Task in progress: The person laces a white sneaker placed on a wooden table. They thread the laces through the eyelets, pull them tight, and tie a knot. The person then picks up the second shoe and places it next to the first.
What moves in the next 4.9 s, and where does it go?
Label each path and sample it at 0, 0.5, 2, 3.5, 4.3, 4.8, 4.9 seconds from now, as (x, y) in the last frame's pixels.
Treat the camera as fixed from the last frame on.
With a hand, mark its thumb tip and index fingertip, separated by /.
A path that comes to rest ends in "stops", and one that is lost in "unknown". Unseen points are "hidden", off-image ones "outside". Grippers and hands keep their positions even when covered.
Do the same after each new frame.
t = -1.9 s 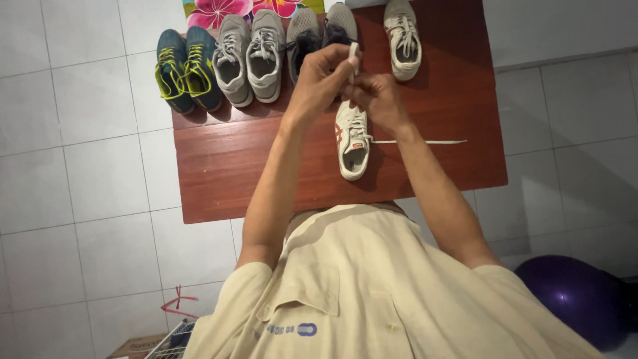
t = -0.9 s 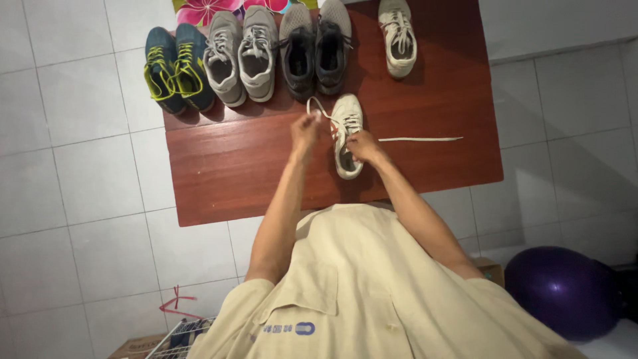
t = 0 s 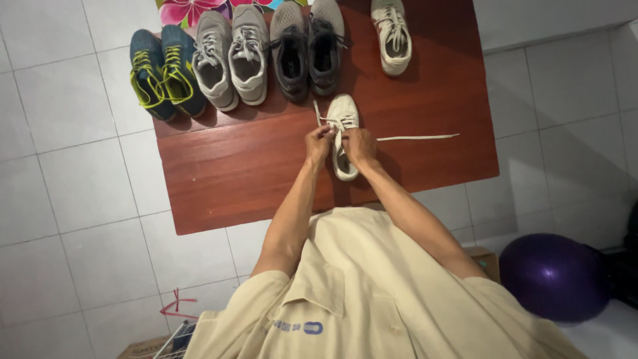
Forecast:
white sneaker with orange stripes: (344, 137) (344, 137) (350, 142) (346, 138) (336, 143) (325, 110) (324, 95)
white shoelace: (341, 125) (340, 128) (350, 136) (352, 135) (343, 140) (330, 111) (329, 101)
left hand: (332, 132)/(334, 127) (336, 137)/(338, 134) (313, 120)/(302, 119) (340, 150)/(337, 135) (345, 161)/(341, 161) (313, 139)/(322, 128) (296, 124)/(306, 107)
right hand: (344, 142)/(341, 136) (344, 140)/(342, 135) (371, 149)/(371, 152) (476, 205)/(477, 208) (351, 150)/(356, 146) (337, 139)/(342, 135) (334, 135)/(341, 131)

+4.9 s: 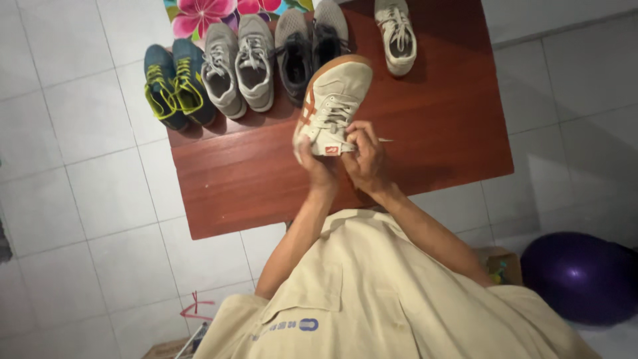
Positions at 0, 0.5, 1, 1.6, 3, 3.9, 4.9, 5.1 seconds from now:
white sneaker with orange stripes: (332, 110) (338, 73) (331, 73) (340, 76) (386, 127) (387, 74) (389, 52) (379, 65)
white shoelace: (337, 115) (345, 84) (342, 86) (359, 95) (388, 145) (391, 115) (380, 124) (384, 122)
left hand: (305, 138)/(315, 121) (321, 124)/(322, 82) (330, 125)/(328, 91) (338, 129)/(337, 115) (353, 149)/(375, 129) (373, 109)/(382, 84) (356, 81)/(366, 90) (361, 96)/(373, 98)
right hand: (342, 148)/(349, 144) (354, 125)/(363, 105) (345, 122)/(347, 125) (359, 130)/(362, 140) (395, 84)/(384, 73) outside outside (419, 109)/(423, 98)

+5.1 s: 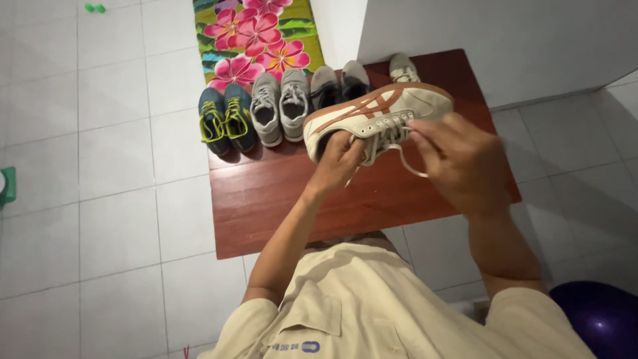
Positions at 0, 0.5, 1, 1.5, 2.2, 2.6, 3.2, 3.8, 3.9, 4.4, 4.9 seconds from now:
white sneaker with orange stripes: (375, 120) (370, 124) (363, 136) (360, 127) (343, 151) (337, 145) (276, 115) (307, 102) (317, 101) (332, 139) (319, 185)
white shoelace: (390, 140) (379, 152) (385, 153) (360, 173) (371, 154) (339, 145) (289, 132) (315, 118) (321, 113) (328, 146) (329, 188)
left hand: (364, 137)/(372, 140) (367, 144)/(375, 141) (361, 139)/(367, 138) (343, 145)/(355, 131) (323, 155)/(333, 148) (320, 152)/(331, 140) (260, 134)/(263, 119) (296, 135)/(292, 107) (304, 133)/(300, 104) (325, 159)/(331, 150) (323, 190)/(315, 183)
right hand: (415, 131)/(417, 123) (390, 142)/(383, 128) (368, 127)/(368, 120) (360, 141)/(354, 130) (332, 154)/(332, 154) (332, 152)/(334, 141) (389, 240)/(384, 234) (432, 239)/(418, 229) (408, 221)/(393, 204) (329, 167)/(338, 161) (343, 187)/(343, 195)

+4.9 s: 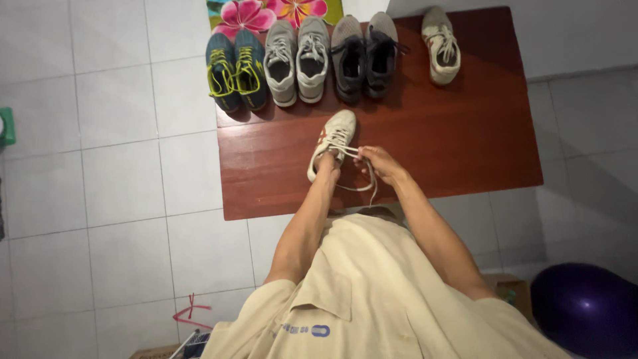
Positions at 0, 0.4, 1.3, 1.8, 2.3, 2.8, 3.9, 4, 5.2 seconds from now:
white sneaker with orange stripes: (333, 144) (333, 143) (345, 139) (366, 79) (359, 72) (355, 81) (347, 133) (344, 144) (335, 169)
white shoelace: (345, 150) (348, 151) (353, 136) (362, 97) (355, 87) (350, 98) (347, 131) (345, 142) (337, 168)
left hand: (336, 150)/(328, 141) (335, 152)/(326, 149) (345, 149)/(340, 130) (356, 122)/(353, 97) (353, 124)/(350, 99) (353, 129)/(352, 107) (349, 153)/(344, 142) (348, 158)/(346, 149) (322, 181)/(329, 192)
right hand: (360, 150)/(359, 157) (384, 158)/(379, 167) (414, 138)/(400, 148) (543, 102)/(522, 102) outside (376, 126)/(372, 122) (358, 147)/(357, 144) (356, 151)/(355, 150) (347, 184)/(349, 168)

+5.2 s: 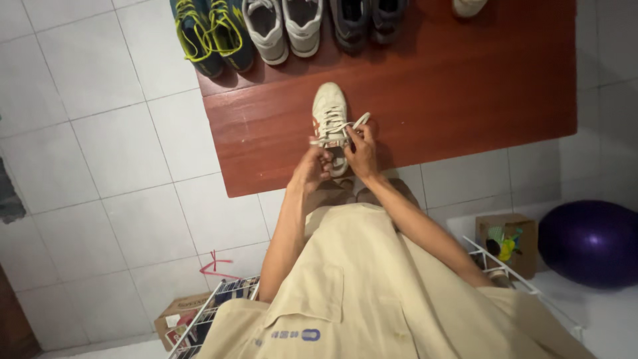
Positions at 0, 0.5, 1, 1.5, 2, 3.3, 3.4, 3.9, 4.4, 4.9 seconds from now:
white sneaker with orange stripes: (331, 128) (328, 127) (326, 124) (327, 143) (358, 111) (350, 119) (349, 117) (351, 117) (349, 116) (338, 95)
white shoelace: (334, 126) (329, 122) (339, 119) (330, 131) (357, 123) (352, 113) (351, 112) (353, 110) (350, 110) (346, 104)
left hand: (318, 142)/(326, 153) (268, 124)/(285, 121) (332, 127)/(330, 126) (333, 144)/(329, 139) (281, 190)/(281, 195) (345, 137)/(336, 115) (345, 137)/(336, 119) (330, 127)/(329, 132) (344, 144)/(330, 138) (313, 119)/(336, 110)
right hand: (346, 144)/(347, 126) (344, 135)/(345, 120) (345, 130)/(341, 123) (344, 141)/(342, 129) (374, 115)/(377, 109) (365, 127)/(369, 125) (368, 129)/(373, 129) (493, 128)/(490, 126) (354, 127)/(352, 127) (360, 119)/(344, 117)

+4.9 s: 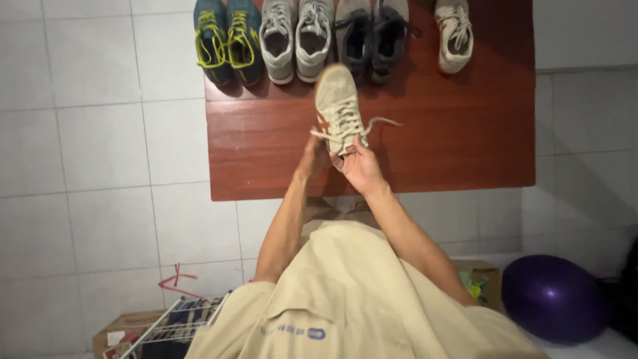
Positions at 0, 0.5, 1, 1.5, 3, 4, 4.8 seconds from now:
white sneaker with orange stripes: (339, 113) (339, 95) (329, 89) (329, 90) (333, 96) (342, 109) (350, 112)
white shoelace: (345, 122) (347, 107) (339, 102) (338, 106) (344, 106) (350, 128) (357, 133)
left hand: (313, 131)/(335, 127) (311, 104)/(343, 83) (304, 96)/(338, 74) (302, 97)/(344, 75) (298, 95)/(335, 69) (296, 111)/(336, 68) (300, 115)/(346, 90)
right hand: (358, 136)/(343, 132) (364, 127)/(345, 116) (362, 135)/(349, 126) (358, 152)/(332, 109) (334, 161)/(357, 140) (324, 194)/(356, 179) (338, 200)/(371, 174)

